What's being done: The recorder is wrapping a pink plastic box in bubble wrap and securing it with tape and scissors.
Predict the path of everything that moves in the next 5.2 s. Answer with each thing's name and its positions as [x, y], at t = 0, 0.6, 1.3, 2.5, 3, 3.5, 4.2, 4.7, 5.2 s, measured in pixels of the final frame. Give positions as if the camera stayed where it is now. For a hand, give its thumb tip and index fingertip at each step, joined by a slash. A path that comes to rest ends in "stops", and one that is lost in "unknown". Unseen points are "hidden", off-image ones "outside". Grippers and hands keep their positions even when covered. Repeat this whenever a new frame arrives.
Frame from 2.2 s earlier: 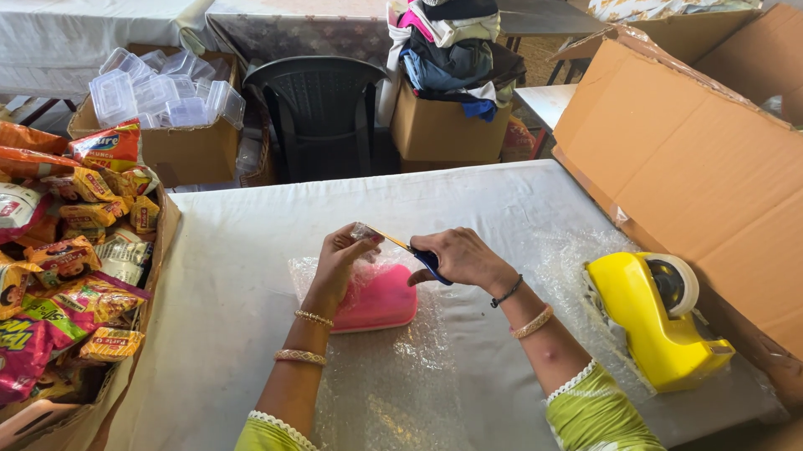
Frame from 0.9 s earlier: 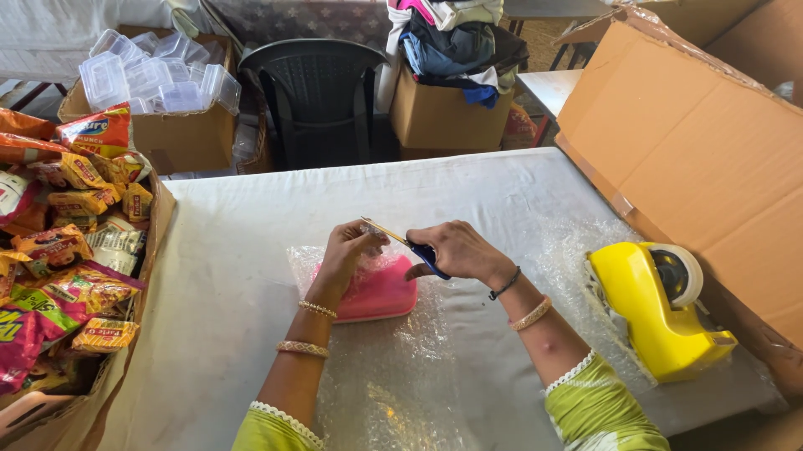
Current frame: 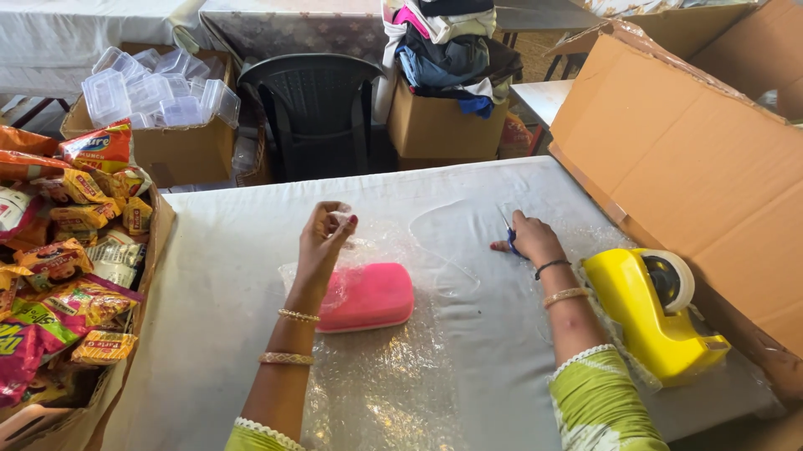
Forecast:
pink plastic box: [365, 298] [365, 298] [365, 298] [365, 298] [365, 298] [361, 289] [359, 291] [356, 282] [357, 278]
blue-handled scissors: [509, 234] [502, 252] stops
thin bubble wrap strip: [414, 238] [414, 238] [373, 317] hidden hidden hidden hidden hidden hidden
left hand: [357, 219]/[351, 211] [373, 221]/[376, 219] [365, 280]/[363, 274] outside outside/[333, 417] [330, 291]/[317, 263] [311, 308]/[311, 258] [299, 331]/[300, 275] [300, 329]/[299, 275]
right hand: [492, 246]/[519, 221] [447, 279]/[442, 251] [394, 268]/[388, 258] [421, 259]/[423, 256] [399, 277]/[404, 247] [408, 262]/[400, 250] [394, 321]/[371, 254] [385, 313]/[371, 246] [382, 306]/[376, 243]

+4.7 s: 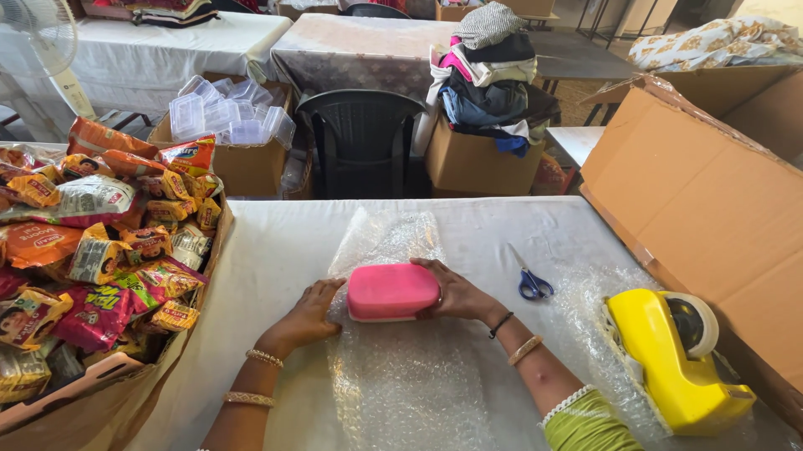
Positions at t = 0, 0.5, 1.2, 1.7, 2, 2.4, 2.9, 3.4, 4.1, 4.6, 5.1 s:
long bubble wrap sheet: [401, 348] [400, 345] [406, 331] [395, 340] [393, 345] [394, 346] [396, 344] [396, 345] [405, 348] [413, 349] [414, 347]
left hand: [338, 330]/[344, 279] [339, 328]/[343, 280] [373, 308]/[379, 273] [371, 308]/[376, 274] [371, 309]/[373, 277] [345, 273]/[321, 251] [345, 272]/[343, 259] [324, 262]/[327, 241] [372, 286]/[373, 262] [394, 309]/[403, 275] [385, 312]/[399, 275]
right hand: [417, 321]/[410, 259] [415, 315]/[414, 257] [421, 235]/[444, 212] [439, 255]/[441, 257] [431, 285]/[428, 269] [409, 305]/[390, 282] [417, 305]/[378, 290] [413, 300]/[382, 311] [424, 318]/[414, 323] [444, 266]/[448, 257] [436, 277]/[436, 279]

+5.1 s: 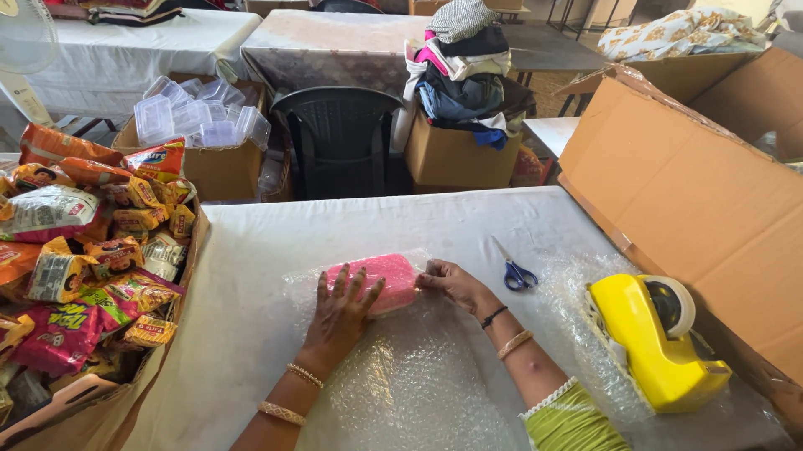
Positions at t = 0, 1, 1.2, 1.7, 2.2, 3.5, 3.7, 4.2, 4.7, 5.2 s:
blue-handled scissors: [513, 268] [513, 268] [513, 268] [513, 268] [513, 268] [495, 278] [495, 290] [503, 318] [502, 312] [485, 302]
left hand: [369, 315]/[382, 277] [362, 313]/[379, 286] [349, 315]/[359, 296] [312, 311]/[307, 317] [365, 310]/[384, 273] [358, 328]/[382, 292] [359, 329]/[382, 291] [369, 351]/[383, 287] [367, 362]/[384, 287] [372, 332]/[382, 289]
right hand: [420, 276]/[420, 278] [382, 300]/[380, 284] [385, 308]/[381, 288] [386, 310]/[382, 289] [394, 304]/[385, 278] [499, 294]/[500, 264] [506, 309]/[492, 282] [517, 333]/[505, 330] [508, 332]/[497, 312] [485, 322]/[473, 300]

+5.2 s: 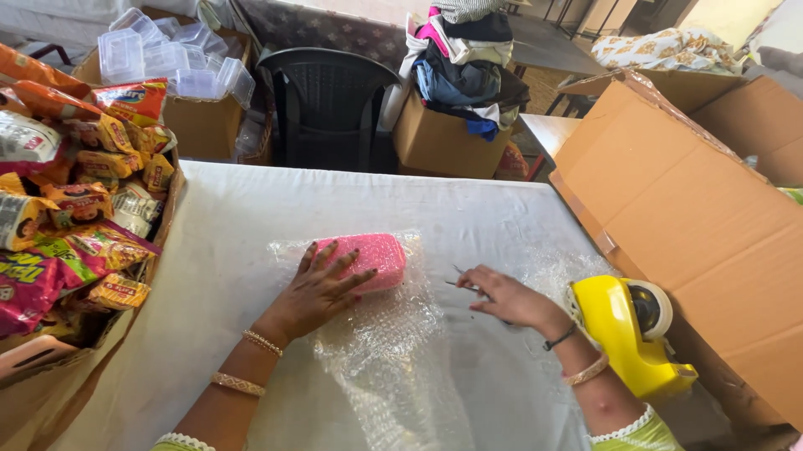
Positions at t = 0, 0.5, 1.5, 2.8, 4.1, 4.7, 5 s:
long bubble wrap sheet: [389, 336] [384, 343] [367, 349] [348, 363] [330, 359] [334, 367] [330, 376]
left hand: [358, 310]/[374, 267] [354, 330]/[369, 270] [375, 365]/[369, 287] [328, 309]/[307, 267] [286, 369]/[281, 338] [352, 298]/[346, 268] [357, 302]/[328, 260]
right hand: [472, 309]/[462, 287] [442, 373]/[426, 327] [409, 414]/[409, 403] [382, 316]/[377, 269] [380, 313]/[371, 272] [374, 319]/[351, 301] [373, 322]/[351, 304]

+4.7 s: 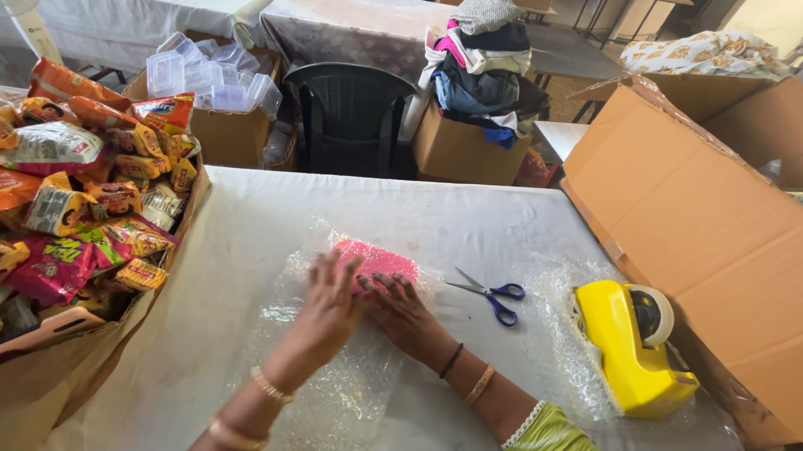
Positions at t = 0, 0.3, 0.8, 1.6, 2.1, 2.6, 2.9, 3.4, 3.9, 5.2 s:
long bubble wrap sheet: [339, 357] [335, 366] [335, 353] [331, 366] [329, 374] stops
blue-handled scissors: [489, 293] [489, 293] [479, 289] [476, 322] [450, 368] [427, 358] [424, 356] [423, 356] [412, 350] [396, 341]
left hand: [357, 292]/[352, 264] [364, 298]/[338, 257] [380, 327]/[354, 262] [370, 354]/[369, 278] [370, 356]/[371, 279] [375, 331]/[372, 278] [367, 309]/[372, 278] [360, 302]/[371, 277] [359, 300]/[371, 276] [350, 291]/[364, 272]
right hand: [380, 315]/[358, 296] [378, 317]/[358, 299] [488, 287]/[487, 281] [487, 350]/[479, 312] [471, 376]/[450, 373] [446, 366]/[427, 363] [443, 365]/[425, 362] [438, 367]/[424, 361] [428, 353]/[420, 368] [405, 350]/[411, 357]

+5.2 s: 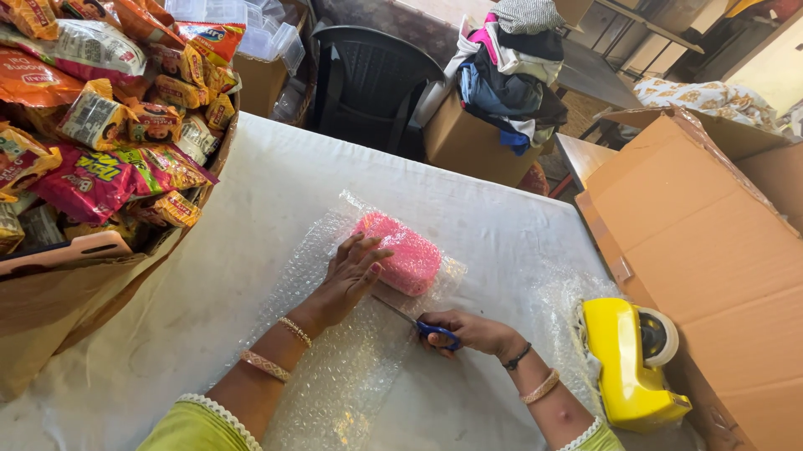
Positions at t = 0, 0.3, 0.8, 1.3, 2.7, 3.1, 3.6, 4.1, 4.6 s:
long bubble wrap sheet: [345, 347] [344, 346] [344, 339] [345, 333] [340, 334] [337, 336] [334, 333] [331, 334] [335, 329]
blue-handled scissors: [420, 326] [416, 327] [408, 322] [401, 320] [387, 312] [383, 309] [391, 310] [394, 307] [379, 300]
left hand: [380, 269]/[391, 252] [368, 258]/[385, 250] [364, 254]/[385, 251] [361, 252]/[385, 251] [366, 251]/[384, 251] [376, 260]/[384, 251] [394, 275]/[387, 254] [396, 273]/[387, 256] [360, 244]/[367, 238]
right hand: [426, 336]/[424, 344] [422, 333]/[419, 344] [410, 330]/[407, 336] [404, 331]/[409, 336] [380, 323]/[378, 320] [374, 317]/[370, 307] [379, 314]/[376, 307] [380, 311]/[383, 310] [367, 313]/[363, 289]

